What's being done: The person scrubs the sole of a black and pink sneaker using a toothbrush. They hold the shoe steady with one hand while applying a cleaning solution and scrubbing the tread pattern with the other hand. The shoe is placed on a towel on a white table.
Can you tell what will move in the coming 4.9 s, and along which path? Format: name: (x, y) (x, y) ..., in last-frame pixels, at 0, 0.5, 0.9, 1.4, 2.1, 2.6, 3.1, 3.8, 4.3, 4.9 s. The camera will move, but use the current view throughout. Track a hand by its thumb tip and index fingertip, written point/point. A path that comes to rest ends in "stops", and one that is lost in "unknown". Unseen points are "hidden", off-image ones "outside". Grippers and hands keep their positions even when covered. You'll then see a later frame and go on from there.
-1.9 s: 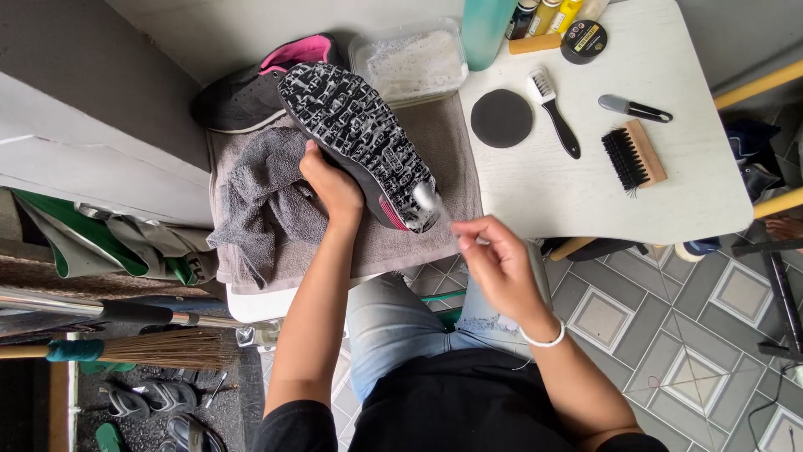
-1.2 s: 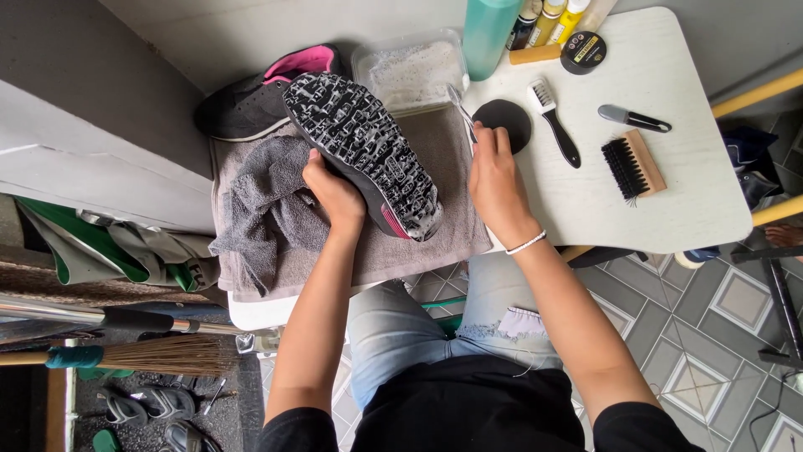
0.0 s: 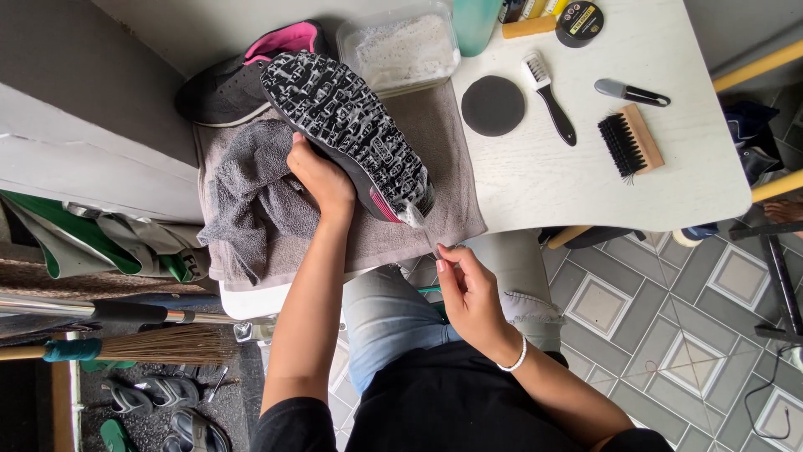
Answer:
clear-handled toothbrush: (432, 245) (429, 244) (471, 161) (439, 97) (460, 188) (449, 207) (449, 227) (449, 230) (472, 191) (420, 103)
right hand: (443, 267)/(436, 260) (446, 273)/(438, 267) (484, 189)/(475, 177) (452, 118)/(445, 101) (474, 208)/(464, 195) (463, 226)/(459, 224) (469, 246)/(460, 240) (469, 246)/(462, 249) (493, 208)/(481, 200) (431, 121)/(425, 108)

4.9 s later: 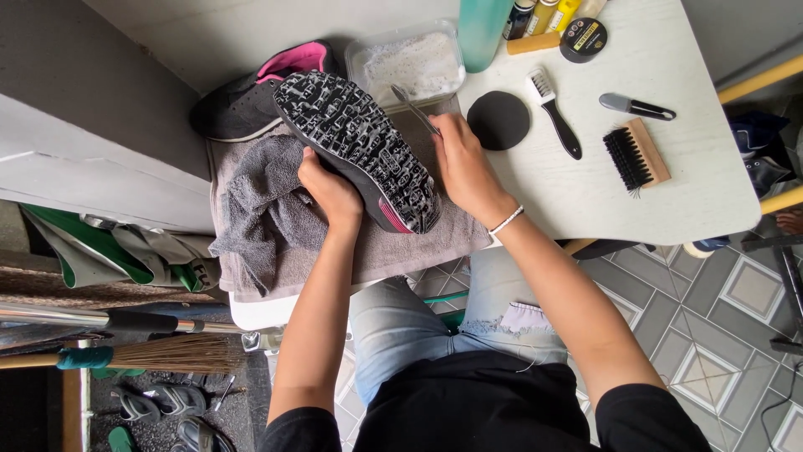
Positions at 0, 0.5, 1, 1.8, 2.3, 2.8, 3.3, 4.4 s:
clear-handled toothbrush: (423, 118) (443, 147) (431, 206) (446, 207) (465, 161) (445, 120) (462, 203) (464, 206)
right hand: (434, 135)/(428, 122) (457, 161)/(453, 152) (449, 208)/(440, 210) (463, 213)/(453, 209) (485, 175)/(476, 170) (457, 134)/(454, 126) (476, 223)/(468, 211) (477, 218)/(470, 209)

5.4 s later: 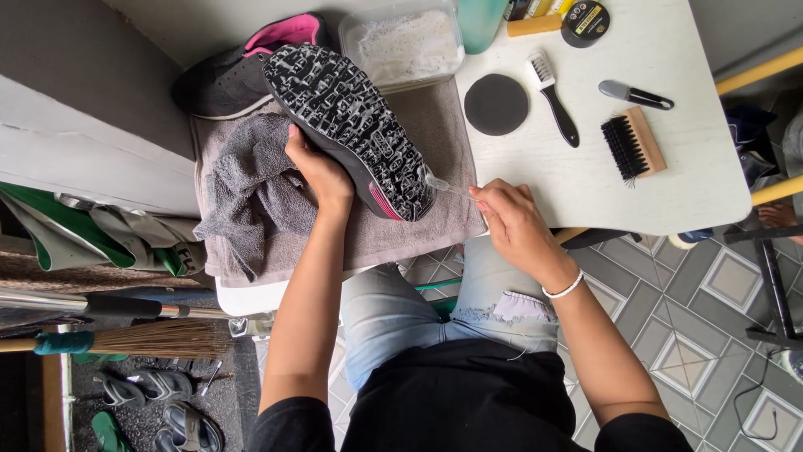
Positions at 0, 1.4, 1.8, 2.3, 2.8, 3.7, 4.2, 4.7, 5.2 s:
clear-handled toothbrush: (464, 192) (474, 148) (456, 96) (461, 169) (444, 192) (432, 172) (422, 160) (400, 124) (382, 149)
left hand: (277, 122)/(308, 124) (288, 126)/(315, 126) (293, 121)/(317, 125) (289, 120)/(317, 124) (292, 125)/(316, 130) (295, 128)/(320, 140) (296, 127)/(325, 140) (296, 135)/(323, 149) (302, 128)/(330, 140)
right hand: (480, 202)/(472, 202) (488, 168)/(482, 157) (468, 113)/(465, 102) (475, 187)/(467, 176) (459, 214)/(453, 206) (448, 189)/(441, 186) (439, 179)/(431, 175) (419, 143)/(414, 138) (408, 168)/(394, 166)

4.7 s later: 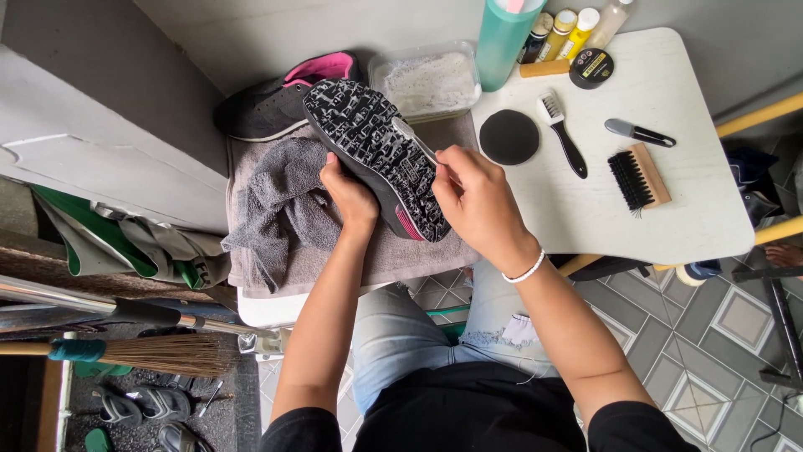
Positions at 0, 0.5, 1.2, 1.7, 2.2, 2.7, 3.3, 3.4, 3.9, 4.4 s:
clear-handled toothbrush: (425, 149) (409, 170) (411, 177) (421, 155) (423, 144) (448, 122) (437, 139) (427, 140) (427, 132) (394, 105)
right hand: (442, 166)/(437, 162) (431, 188)/(420, 186) (431, 194)/(426, 197) (439, 175)/(434, 177) (444, 167)/(435, 165) (463, 141)/(458, 133) (456, 156)/(448, 152) (446, 155)/(439, 154) (445, 152)/(440, 150) (416, 117)/(410, 120)

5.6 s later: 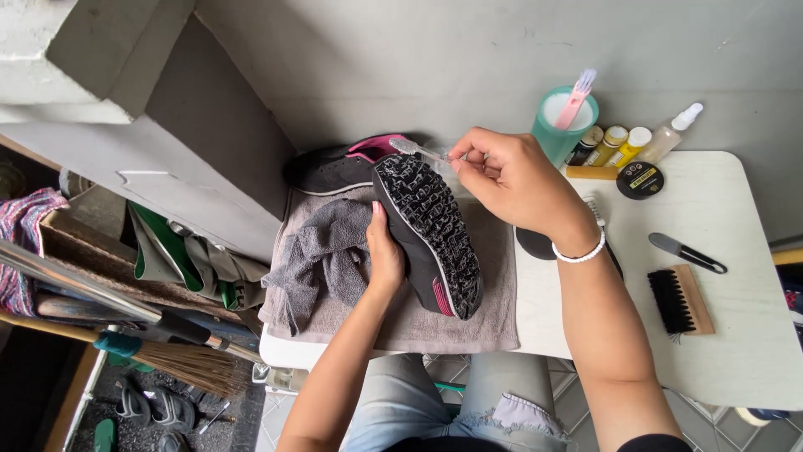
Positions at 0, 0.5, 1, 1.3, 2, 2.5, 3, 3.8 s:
black and pink sneaker: (427, 234) (417, 200) (407, 207) stops
clear-handled toothbrush: (435, 156) (471, 123) (425, 151) (423, 159) (424, 175) (430, 180) (416, 175) (438, 153)
left hand: (374, 186)/(403, 211) (353, 147)/(394, 154) (347, 162)/(390, 157) (346, 162)/(392, 160) (346, 164)/(392, 160) (347, 165)/(396, 163) (351, 167)/(401, 164) (353, 166)/(402, 165)
right hand: (463, 165)/(452, 166) (495, 136)/(485, 138) (443, 159)/(438, 160) (442, 167)/(445, 175) (445, 181)/(445, 188) (453, 188)/(453, 193) (435, 181)/(433, 187) (458, 164)/(454, 163)

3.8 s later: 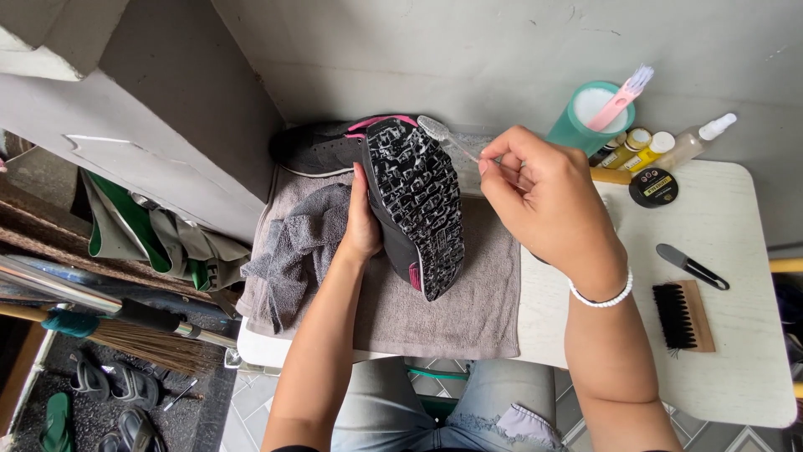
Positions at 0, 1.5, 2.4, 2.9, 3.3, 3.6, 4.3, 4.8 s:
black and pink sneaker: (414, 205) (412, 206) (419, 210) stops
clear-handled toothbrush: (467, 151) (462, 165) (451, 172) (455, 151) (457, 157) (474, 155) (462, 171) (466, 165)
left hand: (355, 152)/(409, 154) (357, 169)/(399, 155) (365, 170)/(406, 159) (372, 175)/(415, 172) stops
right hand: (489, 166)/(485, 165) (484, 186)/(486, 192) (469, 186)/(477, 197) (473, 169)/(475, 175) (476, 174)/(476, 180) (496, 178)/(496, 178) (480, 189)/(491, 196) (482, 181)/(493, 192)

